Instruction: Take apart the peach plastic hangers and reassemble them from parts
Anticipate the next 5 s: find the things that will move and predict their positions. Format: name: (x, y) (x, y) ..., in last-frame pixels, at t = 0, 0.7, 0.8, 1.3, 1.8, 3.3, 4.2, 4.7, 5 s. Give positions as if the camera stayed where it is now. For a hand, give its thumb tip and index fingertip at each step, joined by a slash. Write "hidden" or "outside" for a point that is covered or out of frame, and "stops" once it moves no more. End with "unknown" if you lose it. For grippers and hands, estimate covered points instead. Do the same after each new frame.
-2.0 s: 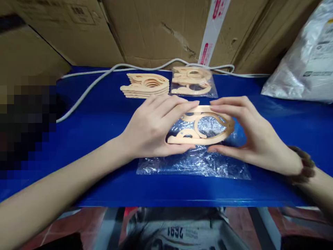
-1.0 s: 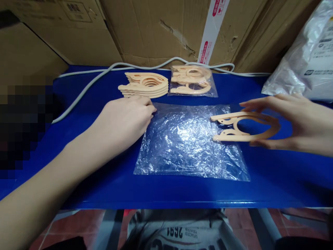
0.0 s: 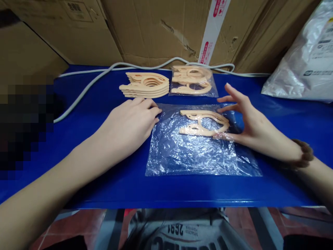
peach folding hanger: (204, 124) (192, 119) (192, 118) (185, 118) (183, 118) stops
peach folding hanger: (146, 81) (146, 81) (146, 81) (146, 81) (146, 81) (146, 81) (203, 120) (217, 133) (223, 137)
left hand: (157, 118)/(158, 117) (177, 130)/(171, 104) (179, 127)/(174, 104) (177, 129)/(174, 106) (178, 130)/(176, 103) (155, 95)/(155, 65) (200, 135)/(210, 100) (210, 151)/(224, 109) (167, 145)/(180, 106)
right hand: (216, 136)/(223, 83) (211, 127)/(213, 97) (213, 126)/(214, 97) (216, 127)/(212, 100) (216, 126)/(209, 101) (229, 117)/(221, 108) (224, 134)/(225, 99) (218, 152)/(206, 115) unknown

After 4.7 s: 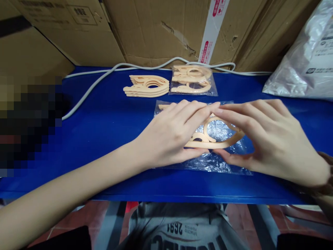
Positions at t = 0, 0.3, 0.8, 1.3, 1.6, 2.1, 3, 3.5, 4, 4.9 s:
peach folding hanger: (213, 130) (220, 134) (230, 140) (213, 146) (193, 145) (182, 146) (178, 145) stops
peach folding hanger: (148, 83) (148, 83) (148, 83) (148, 83) (148, 83) (148, 83) (148, 83) (148, 83) (147, 82) (208, 120)
left hand: (208, 148)/(221, 107) (166, 141)/(179, 104) (152, 155)/(170, 116) (160, 154)/(169, 121) (160, 157)/(169, 121) (162, 158)/(168, 122) (160, 158)/(170, 121) (160, 100)/(158, 86) (154, 90)/(148, 72) (198, 135)/(212, 100)

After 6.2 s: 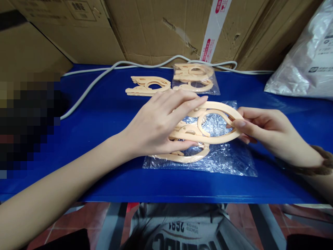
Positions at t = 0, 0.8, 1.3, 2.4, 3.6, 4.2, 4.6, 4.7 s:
peach folding hanger: (206, 123) (218, 130) (261, 124) (212, 121) (187, 114) stops
left hand: (197, 140)/(209, 103) (211, 153)/(217, 105) (159, 106)/(162, 108) (157, 104)/(163, 105) (158, 102)/(160, 104) (158, 102)/(159, 104) (164, 101)/(167, 102) (164, 101)/(167, 102)
right hand: (231, 120)/(242, 137) (220, 150)/(216, 103) (254, 133)/(245, 103) (223, 138)/(217, 101) (201, 122)/(204, 97) (204, 121)/(203, 100) stops

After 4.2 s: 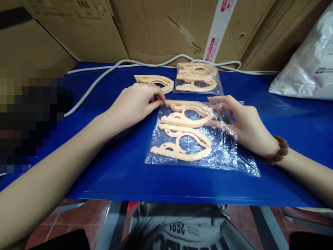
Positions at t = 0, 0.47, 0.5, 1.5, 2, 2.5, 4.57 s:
peach folding hanger: (152, 83) (152, 83) (152, 83) (152, 83) (152, 84) (167, 79) (253, 133)
left hand: (161, 102)/(162, 103) (167, 101)/(170, 102) (167, 100)/(170, 102) (160, 83)/(159, 71) (159, 95)/(148, 75) (173, 100)/(164, 58) unknown
right hand: (208, 121)/(207, 100) (208, 121)/(208, 101) (208, 120)/(208, 102) (209, 121)/(207, 102) (219, 117)/(212, 104) (250, 101)/(236, 85) (261, 144)/(238, 113)

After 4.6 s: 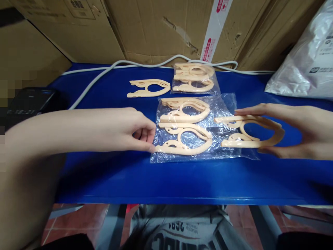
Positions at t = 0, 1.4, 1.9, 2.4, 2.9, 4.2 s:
peach folding hanger: (250, 132) (188, 139) (187, 138) stops
right hand: (258, 143)/(235, 113) (221, 143)/(206, 113) (217, 144)/(204, 115) (215, 140)/(204, 119) (216, 141)/(203, 117) (212, 146)/(200, 121)

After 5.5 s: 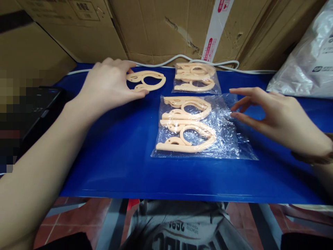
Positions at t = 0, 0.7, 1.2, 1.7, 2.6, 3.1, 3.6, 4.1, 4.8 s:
peach folding hanger: (144, 81) (215, 125) (238, 122) (255, 120) (205, 120) (194, 118) (189, 118) stops
clear plastic bag: (199, 127) (199, 127) (199, 127) (201, 127) (201, 127) (201, 127) (201, 127) (205, 128) (213, 133)
left hand: (149, 90)/(135, 67) (208, 139)/(218, 96) (191, 139)/(195, 87) (190, 137)/(188, 97) (194, 138)/(197, 106) (193, 132)/(197, 106) (193, 132)/(198, 107) (209, 155)/(219, 121) (229, 181)/(238, 156)
right hand: (234, 112)/(229, 92) (218, 142)/(211, 104) unknown

